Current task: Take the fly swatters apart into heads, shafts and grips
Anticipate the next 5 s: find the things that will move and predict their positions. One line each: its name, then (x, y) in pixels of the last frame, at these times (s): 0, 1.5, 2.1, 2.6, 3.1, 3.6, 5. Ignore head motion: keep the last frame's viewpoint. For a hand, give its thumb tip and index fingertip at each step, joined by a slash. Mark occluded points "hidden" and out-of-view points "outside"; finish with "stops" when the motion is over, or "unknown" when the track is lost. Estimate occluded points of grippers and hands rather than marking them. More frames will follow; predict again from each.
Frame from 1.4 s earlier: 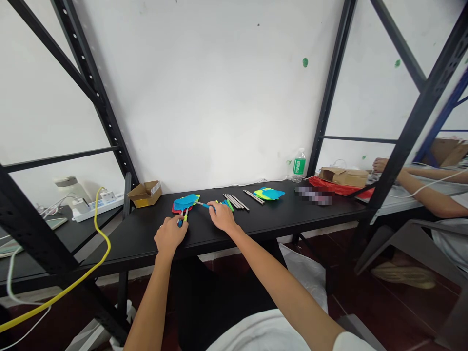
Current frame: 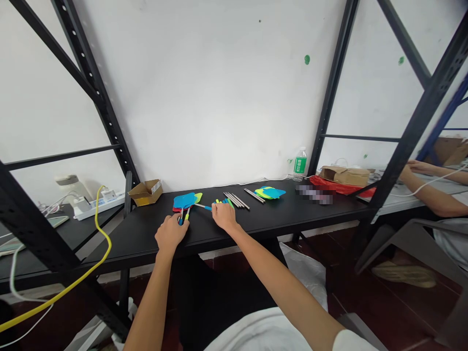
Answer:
blue swatter head: (184, 201) (186, 199) (192, 194) (195, 191) (199, 188) (197, 188) (194, 189)
metal swatter shaft: (200, 206) (201, 204) (205, 201) (205, 196) (210, 195) (207, 195) (206, 196)
blue swatter grip: (208, 209) (210, 207) (214, 205) stops
right hand: (214, 204)/(215, 212) (209, 208)/(211, 209) (211, 205)/(213, 206) (215, 203)/(216, 203) stops

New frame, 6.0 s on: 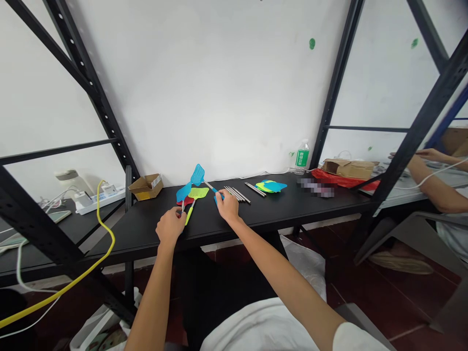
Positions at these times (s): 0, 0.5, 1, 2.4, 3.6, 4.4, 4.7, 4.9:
blue swatter head: (197, 175) (194, 178) (193, 183) (190, 185) (191, 185) (198, 183) (193, 186) (191, 187)

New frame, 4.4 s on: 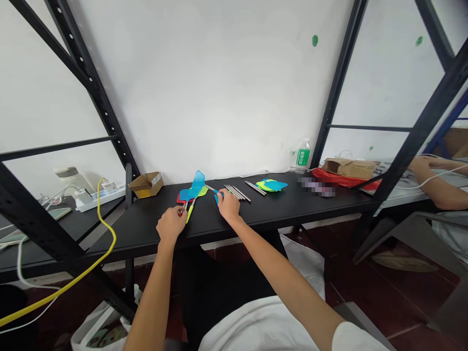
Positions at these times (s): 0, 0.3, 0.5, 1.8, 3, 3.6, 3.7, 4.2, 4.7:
blue swatter head: (198, 181) (193, 184) (191, 185) (186, 166) (297, 184) (300, 194) (302, 194) (314, 209) (309, 210)
metal swatter shaft: (210, 188) (205, 190) (204, 191) (207, 183) (259, 204) (258, 211) (263, 208) (268, 215) (265, 217)
blue fly swatter: (186, 204) (186, 204) (186, 204) (195, 198) stops
left hand: (185, 213)/(184, 211) (185, 213)/(185, 211) (185, 212)/(184, 211) (195, 199)/(196, 198) (252, 211)/(258, 219) (255, 214)/(257, 211) (254, 213)/(256, 215) (253, 219)/(258, 221) (252, 220)/(254, 229)
right hand: (219, 194)/(219, 193) (216, 195)/(216, 194) (215, 195)/(215, 194) (223, 195)/(219, 195) (252, 200)/(256, 224) (255, 201)/(263, 221) (257, 199)/(265, 220) (260, 202)/(267, 227) (257, 206)/(266, 227)

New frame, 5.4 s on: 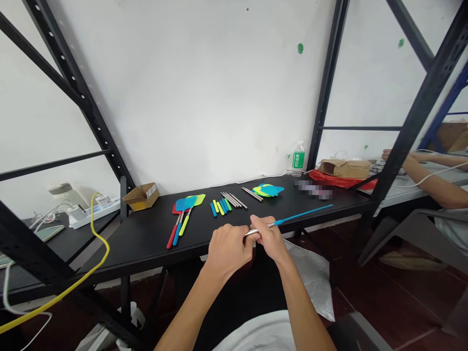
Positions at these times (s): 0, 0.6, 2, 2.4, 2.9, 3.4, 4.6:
blue swatter head: (305, 214) (312, 223) (312, 253) (310, 275) (340, 276) (323, 270) (343, 262)
metal swatter shaft: (259, 229) (269, 221) (257, 230) (232, 239) (258, 236) (249, 232) (271, 220)
blue swatter grip: hidden (238, 221) (220, 218) (186, 215) (209, 216) stops
left hand: (248, 235)/(244, 246) (236, 224)/(233, 220) (200, 202)/(190, 227) (173, 195)/(166, 219) (197, 203)/(197, 216) (200, 203)/(201, 211) (209, 222)/(207, 213)
right hand: (252, 216)/(264, 234) (267, 205)/(270, 230) (254, 218)/(246, 246) (235, 242)/(230, 252) (250, 228)/(236, 225) (243, 226)/(230, 222) (265, 213)/(252, 208)

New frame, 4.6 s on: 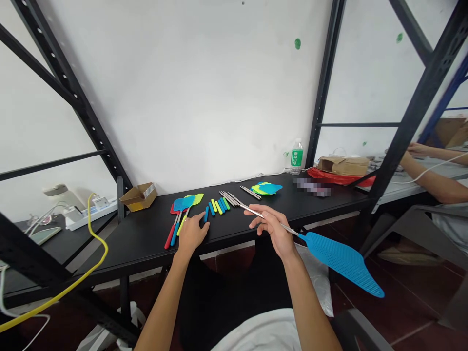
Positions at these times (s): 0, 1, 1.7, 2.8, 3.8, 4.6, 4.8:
blue swatter head: (341, 260) (339, 260) (259, 182) (231, 190) (194, 181) (198, 180) (199, 181)
metal swatter shaft: (268, 219) (267, 219) (265, 235) (247, 263) (252, 244) (255, 244) (262, 237)
left hand: (207, 222)/(205, 212) (213, 222)/(214, 219) (216, 217)/(219, 217) (240, 214)/(237, 231) (213, 201)/(215, 212) (216, 202)/(218, 212) (216, 202)/(218, 216)
right hand: (262, 212)/(250, 207) (261, 211)/(248, 208) (262, 206)/(254, 212) (239, 220)/(238, 232) (252, 210)/(251, 233) (259, 213)/(262, 233) (271, 209)/(270, 229)

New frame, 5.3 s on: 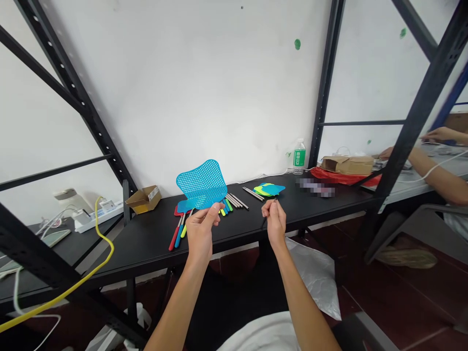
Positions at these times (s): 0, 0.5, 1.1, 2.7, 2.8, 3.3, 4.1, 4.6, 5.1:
blue swatter head: (203, 184) (202, 185) (198, 186) (200, 187) (202, 188) (218, 202) (232, 208) (243, 196) (272, 188)
metal swatter shaft: (265, 217) (255, 202) (251, 203) hidden (241, 196) (245, 199) stops
left hand: (218, 205)/(221, 218) (217, 206)/(221, 215) (215, 205)/(219, 216) (212, 205)/(219, 214) (212, 206)/(219, 216) (226, 213)/(228, 223) (232, 219)/(235, 227) stops
right hand: (274, 203)/(267, 213) (257, 210)/(253, 211) (254, 212)/(253, 209) unknown

